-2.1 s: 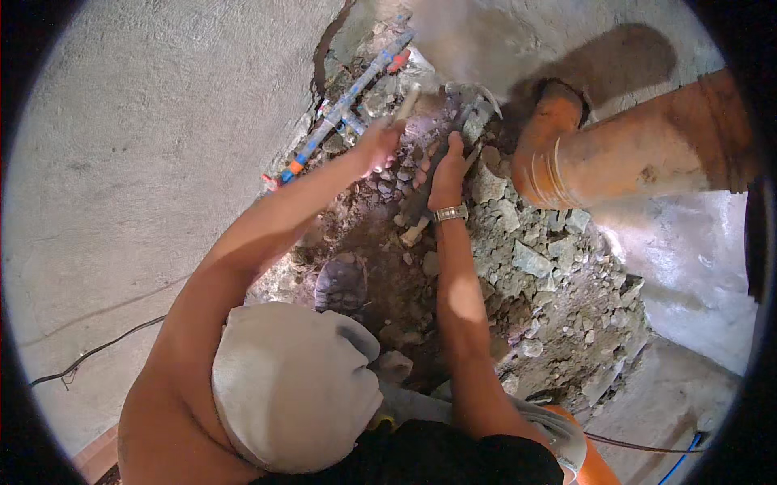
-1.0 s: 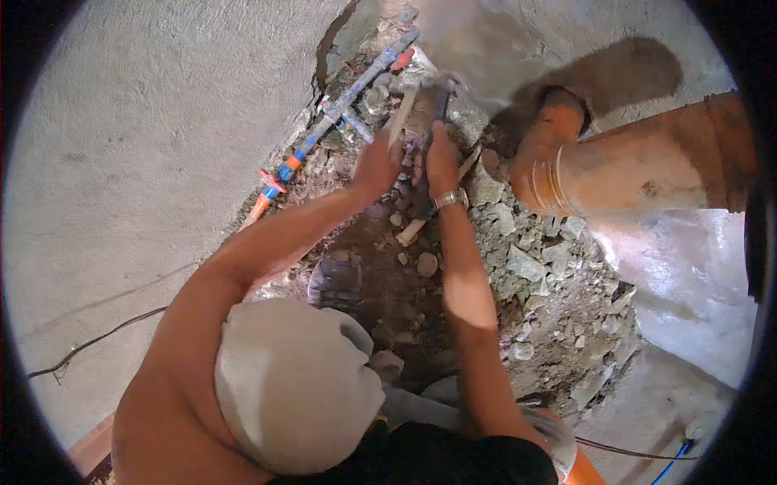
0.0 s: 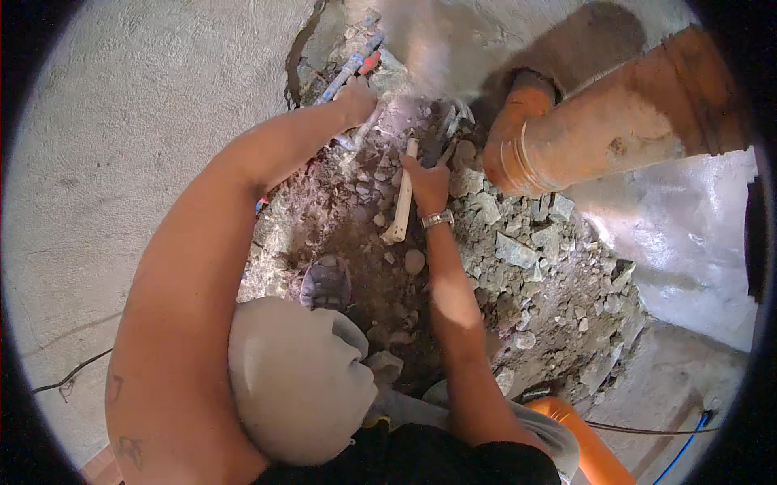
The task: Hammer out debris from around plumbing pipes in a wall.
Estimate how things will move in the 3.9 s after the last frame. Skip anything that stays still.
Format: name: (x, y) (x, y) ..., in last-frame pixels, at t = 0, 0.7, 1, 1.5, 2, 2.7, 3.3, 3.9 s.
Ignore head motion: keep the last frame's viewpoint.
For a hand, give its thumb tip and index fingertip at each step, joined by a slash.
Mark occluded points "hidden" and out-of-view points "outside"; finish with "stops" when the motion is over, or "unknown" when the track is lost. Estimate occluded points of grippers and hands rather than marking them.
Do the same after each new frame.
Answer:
left hand: (362, 111)/(365, 97) (330, 141)/(329, 136) (338, 76)/(331, 88) (337, 72)/(316, 91) (301, 110)/(288, 118) (363, 132)/(366, 120) (348, 117)/(348, 110) (326, 172)/(330, 147)
right hand: (406, 161)/(420, 172) (400, 158)/(407, 170) (410, 161)/(421, 171) (408, 159)/(414, 170) (396, 150)/(404, 170) (410, 160)/(418, 172) (401, 153)/(404, 170) (413, 156)/(414, 164)

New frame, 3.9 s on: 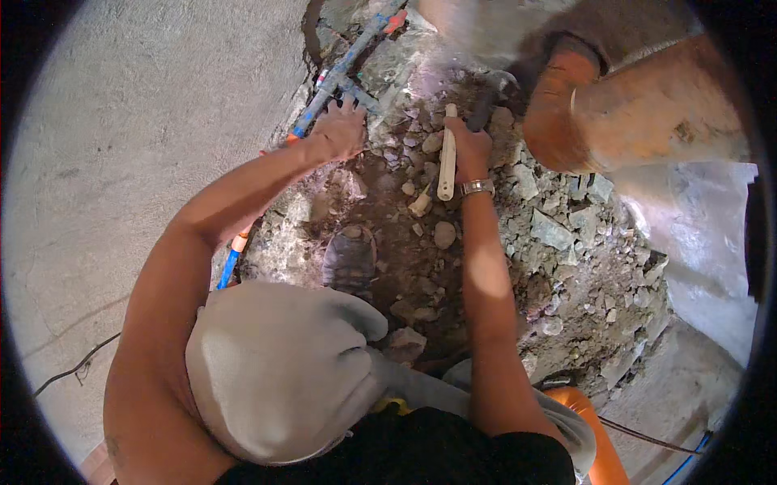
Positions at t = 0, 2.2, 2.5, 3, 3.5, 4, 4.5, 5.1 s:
claw hammer with black handle: (477, 119) (453, 113) (425, 98) (415, 98) (427, 101) (422, 91) (440, 93) (437, 92)
short white pipe piece: (448, 153) (383, 94) (376, 84) (378, 86) (387, 85) (379, 87) (397, 83) (386, 85)
left hand: (354, 136)/(358, 109) (388, 99)/(392, 107) (383, 90)/(386, 104) (384, 88)/(385, 102) (395, 86)/(393, 101) (389, 88)/(389, 96) (404, 90)/(411, 100) (396, 82)/(399, 104)
right hand: (448, 120)/(449, 130) (442, 101)/(439, 130) (429, 78)/(412, 106) (409, 81)/(407, 104) (424, 83)/(417, 104) (407, 71)/(409, 95) (440, 76)/(431, 103) (425, 79)/(418, 101)

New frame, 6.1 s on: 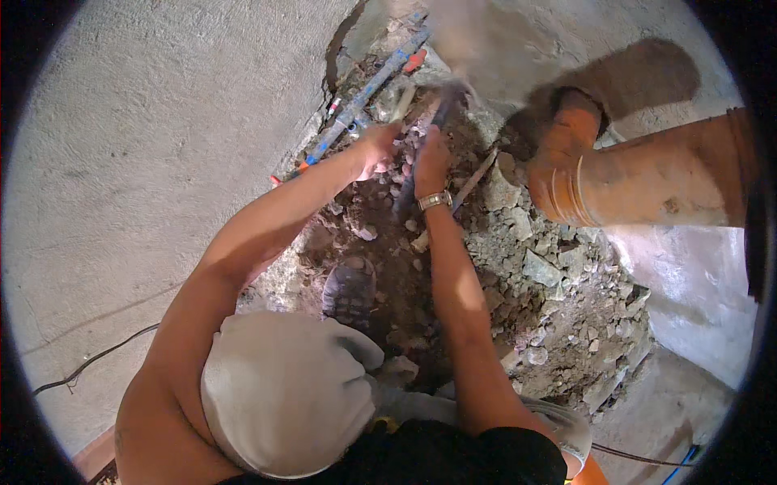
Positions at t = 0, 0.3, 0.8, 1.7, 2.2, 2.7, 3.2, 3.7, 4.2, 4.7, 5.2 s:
claw hammer with black handle: (431, 136) (436, 138) (441, 138) (445, 149) (439, 140) (427, 130) (428, 131) (438, 133) (447, 139) (438, 135) (440, 142)
short white pipe piece: (396, 120) (403, 119) (396, 120) (392, 115) (396, 110) (398, 114) (390, 108) (397, 116) (417, 116) (395, 114) (396, 122)
left hand: (401, 121)/(399, 143) (403, 125)/(409, 137) (396, 124)/(399, 143) (402, 127)/(397, 141) (397, 116)/(397, 132) (405, 115)/(406, 129) (396, 114)/(393, 135) (397, 120)/(395, 141) (407, 123)/(403, 145) (396, 122)/(392, 139) (402, 132)/(405, 150)
right hand: (436, 124)/(417, 144) (445, 125)/(430, 142) (447, 120)/(427, 137) (446, 143)/(433, 163) (442, 130)/(423, 153) (431, 118)/(426, 135) (435, 120)/(421, 129) (448, 121)/(427, 142) (435, 129)/(434, 139) (435, 123)/(424, 140) (448, 132)/(426, 155)

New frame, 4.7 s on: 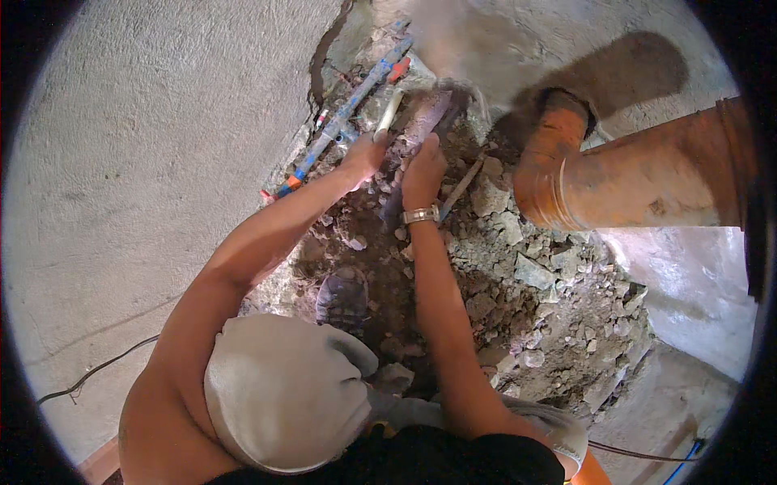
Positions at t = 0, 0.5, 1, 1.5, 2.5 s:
short white pipe piece: (384, 125) (385, 132) (388, 136) (366, 137) (388, 138)
left hand: (385, 133)/(382, 150) (391, 142)/(395, 160) (387, 142)/(393, 160) (380, 141)/(385, 161) (391, 141)/(394, 158)

